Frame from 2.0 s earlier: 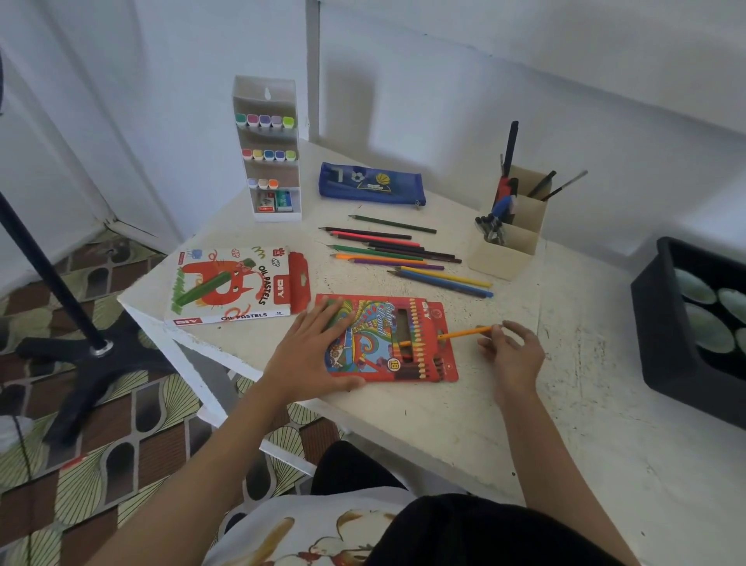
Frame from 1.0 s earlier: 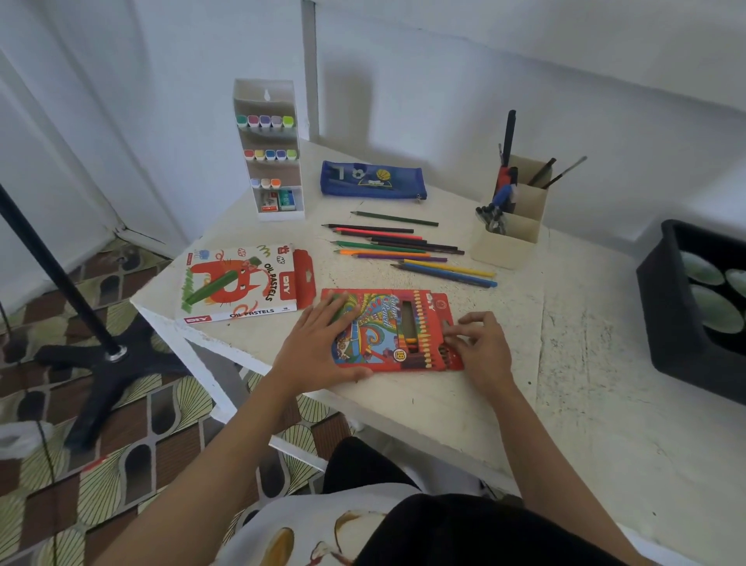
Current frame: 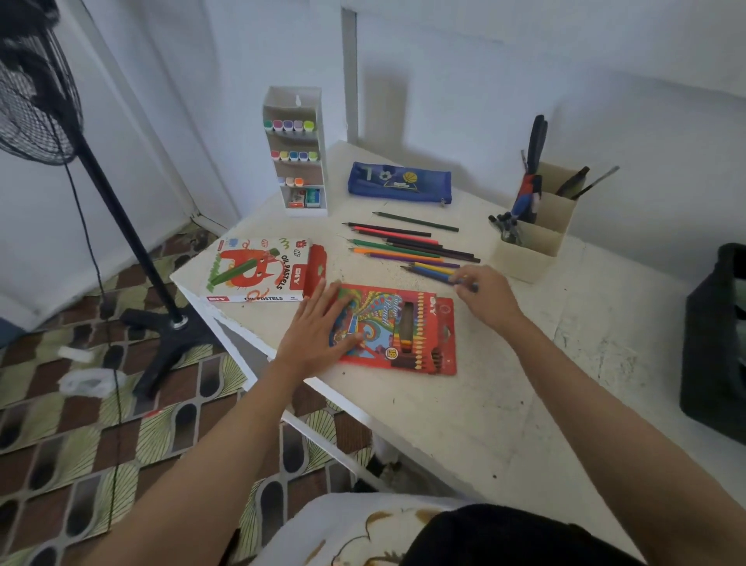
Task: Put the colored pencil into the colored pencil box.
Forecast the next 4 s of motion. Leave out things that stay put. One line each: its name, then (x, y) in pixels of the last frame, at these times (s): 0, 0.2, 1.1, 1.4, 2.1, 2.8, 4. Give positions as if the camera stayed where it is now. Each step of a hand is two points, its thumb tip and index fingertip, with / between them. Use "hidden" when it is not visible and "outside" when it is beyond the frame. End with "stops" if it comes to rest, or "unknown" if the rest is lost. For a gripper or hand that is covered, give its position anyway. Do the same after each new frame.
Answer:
dark gray pencil: (434, 275) (436, 276) (530, 336) (543, 334) (474, 327) hidden hidden
blue pencil: (441, 274) (441, 274) (441, 274) (441, 274) (441, 274) (441, 274) (496, 283)
right hand: (457, 284)/(449, 282) (448, 281)/(444, 274) (522, 329)/(554, 300) (537, 331)/(587, 313) (472, 330)/(471, 325) (438, 335)/(438, 331) (488, 267)/(490, 252)

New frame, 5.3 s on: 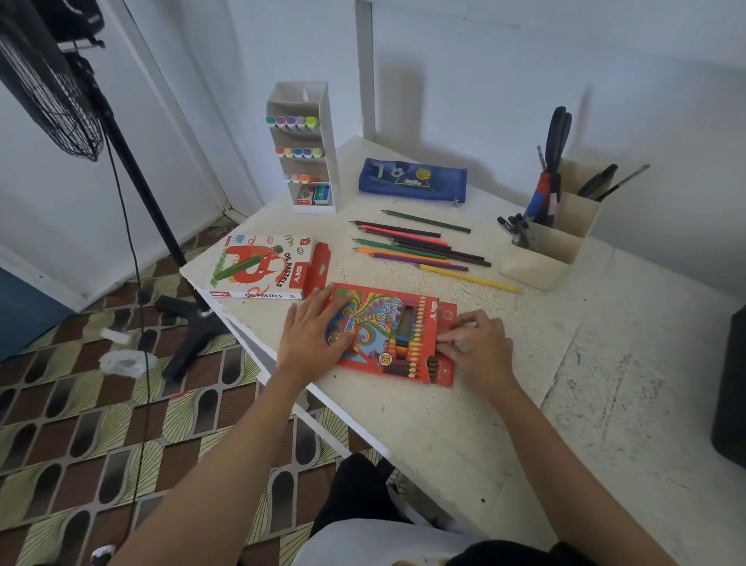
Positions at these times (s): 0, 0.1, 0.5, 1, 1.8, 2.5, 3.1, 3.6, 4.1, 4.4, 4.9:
yellow pencil: (471, 279) (471, 279) (471, 279) (442, 270) (511, 330) (467, 324) hidden hidden hidden hidden hidden
purple pencil: (421, 261) (421, 261) (421, 261) (421, 261) (421, 261) (421, 261) (421, 261) (421, 261) (421, 261) (402, 258) (412, 257)
right hand: (435, 343)/(434, 335) (435, 342)/(433, 334) (450, 328)/(444, 317) (456, 267)/(451, 263) (528, 310)/(555, 280) (496, 328)/(503, 320) (443, 338)/(439, 330) (433, 338)/(433, 329) (455, 287)/(448, 285) (419, 268)/(411, 258) (423, 261)/(424, 261)

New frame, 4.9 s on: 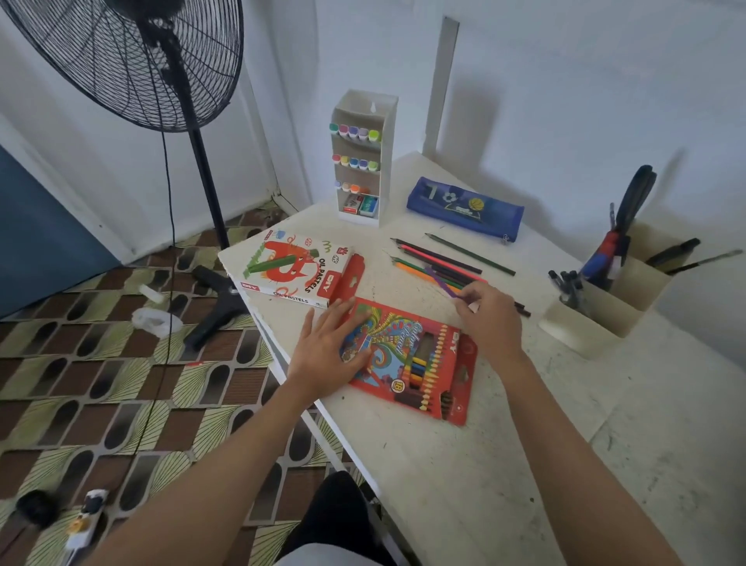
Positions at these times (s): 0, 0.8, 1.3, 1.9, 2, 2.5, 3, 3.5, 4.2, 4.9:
purple pencil: (448, 291) (550, 370) (522, 369) (469, 355) hidden hidden hidden hidden hidden hidden
dark green pencil: (471, 254) (471, 254) (471, 254) (471, 254) (471, 254) (471, 254) (471, 254) (465, 255) (485, 295) (521, 359)
right hand: (457, 297)/(459, 297) (536, 364)/(616, 333) (570, 371)/(581, 368) (468, 358)/(463, 345) (471, 358)/(460, 341) (466, 341)/(455, 337) (494, 280)/(496, 247) (506, 275)/(500, 273) (464, 319)/(470, 299) (510, 352)/(573, 344)

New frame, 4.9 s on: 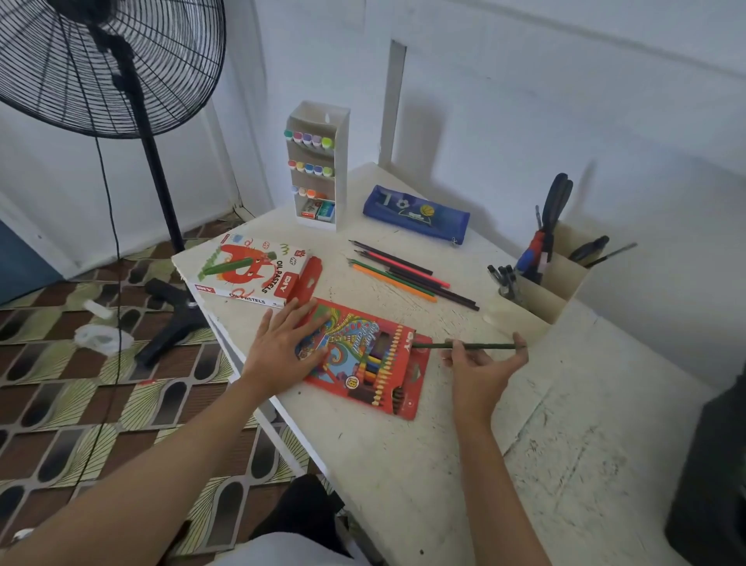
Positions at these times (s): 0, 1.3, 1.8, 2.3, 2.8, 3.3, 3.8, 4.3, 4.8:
dark green pencil: (464, 345) (430, 363) (425, 358) hidden hidden hidden hidden hidden hidden
black pencil: (392, 257) (392, 257) (392, 257) (392, 257) (392, 257) (382, 254) (408, 246) (437, 299) (474, 323)
right hand: (456, 341)/(510, 332) (427, 367)/(433, 351) (435, 364)/(432, 357) (409, 357)/(411, 353) (437, 286)/(429, 283) (416, 265)/(417, 264) (412, 286)/(417, 272) (434, 301)/(423, 317) (468, 325)/(477, 313)

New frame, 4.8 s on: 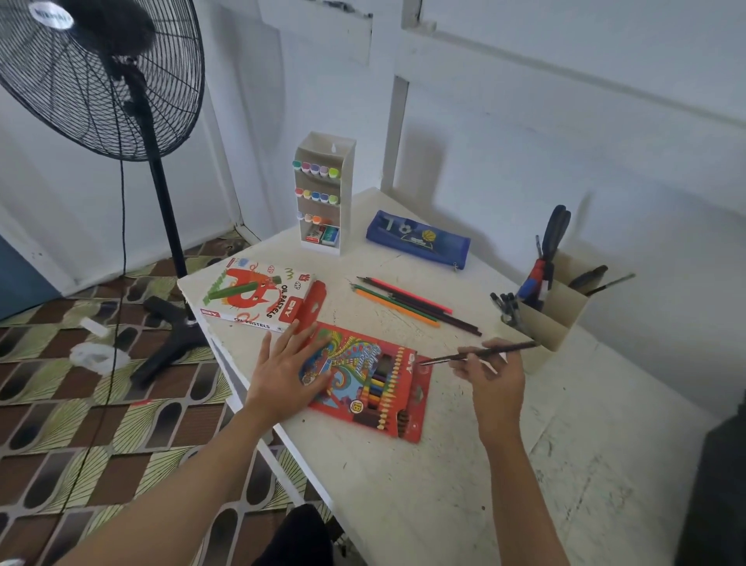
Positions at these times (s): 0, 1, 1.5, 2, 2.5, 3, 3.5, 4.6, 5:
black pencil: (479, 352) (455, 370) (424, 378) hidden hidden hidden hidden hidden hidden
orange pencil: (397, 308) (397, 308) (397, 308) (397, 308) (397, 308) (378, 305) (412, 291) (454, 367) (422, 378)
right hand: (473, 353)/(481, 341) (480, 374)/(472, 370) (421, 383)/(420, 373) (419, 381)/(418, 372) (413, 307)/(403, 301) (395, 305)/(393, 303) (419, 314)/(418, 301) (491, 366)/(480, 364) (423, 381)/(421, 371)

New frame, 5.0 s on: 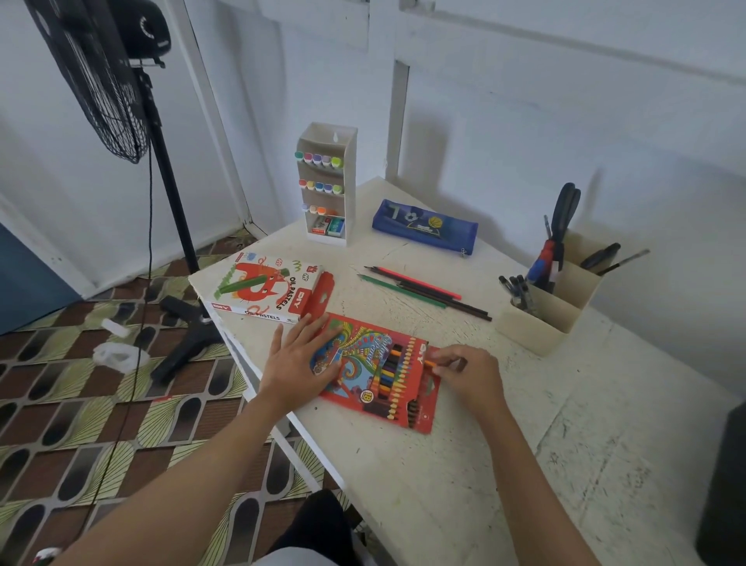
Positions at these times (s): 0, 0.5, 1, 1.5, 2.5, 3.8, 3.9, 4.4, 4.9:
bright red pencil: (420, 282) (420, 282) (420, 282) (420, 282) (403, 266) (476, 393) (459, 385) (423, 393) hidden
right hand: (433, 367)/(431, 357) (426, 363)/(426, 359) (429, 367)/(425, 362) (444, 312)/(435, 309) (423, 279)/(422, 277) (497, 389)/(523, 386) (508, 392)/(506, 384) (442, 391)/(442, 387) (439, 388)/(436, 384)

